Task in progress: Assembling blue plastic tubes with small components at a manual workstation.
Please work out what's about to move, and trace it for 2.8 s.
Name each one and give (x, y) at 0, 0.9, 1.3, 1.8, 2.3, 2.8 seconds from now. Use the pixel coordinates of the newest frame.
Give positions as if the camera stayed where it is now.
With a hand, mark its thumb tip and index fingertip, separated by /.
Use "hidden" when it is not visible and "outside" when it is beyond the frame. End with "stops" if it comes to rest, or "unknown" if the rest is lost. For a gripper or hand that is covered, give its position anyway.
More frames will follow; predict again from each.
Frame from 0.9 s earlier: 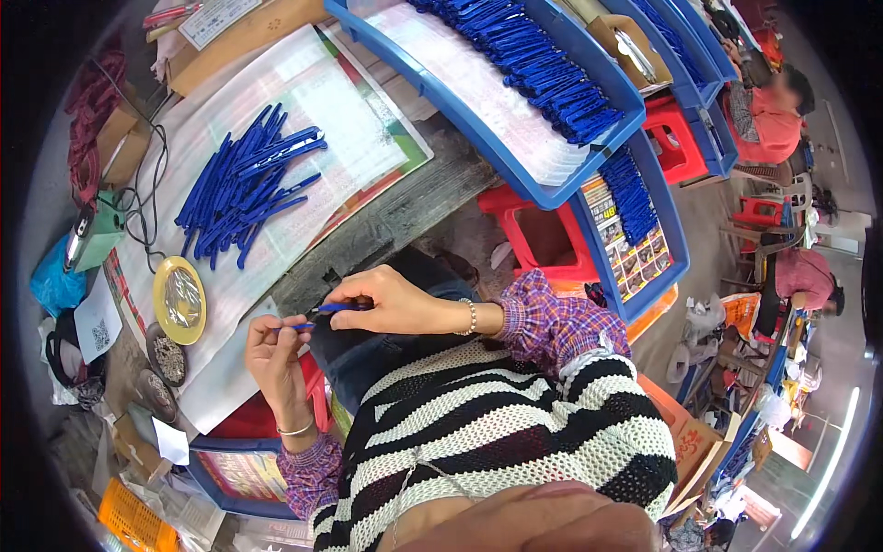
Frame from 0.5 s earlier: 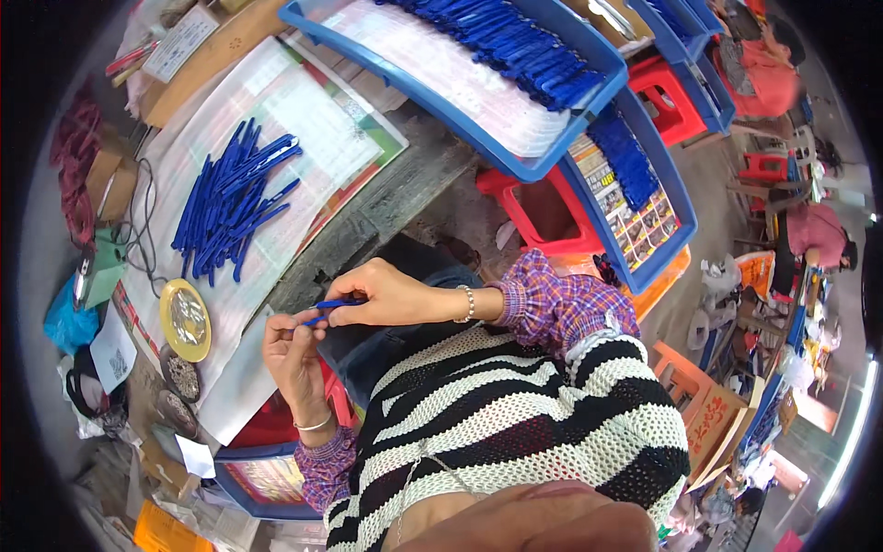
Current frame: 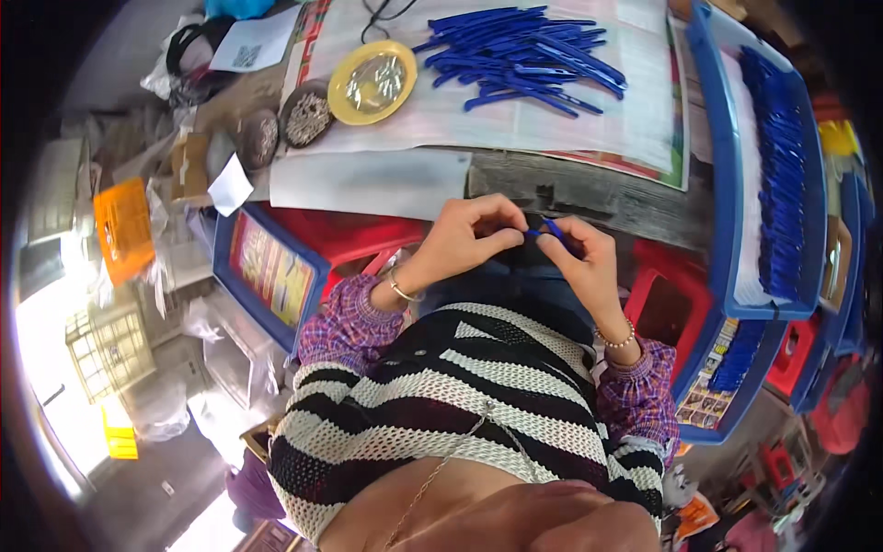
blue plastic tube piece: (549, 230) (532, 222) (532, 223) (530, 224) (530, 226) (528, 218)
left hand: (514, 237)/(514, 225) (498, 222)/(496, 211) (496, 224)/(496, 214) (497, 224)/(497, 217) (495, 229)/(495, 224) (494, 217)/(495, 205)

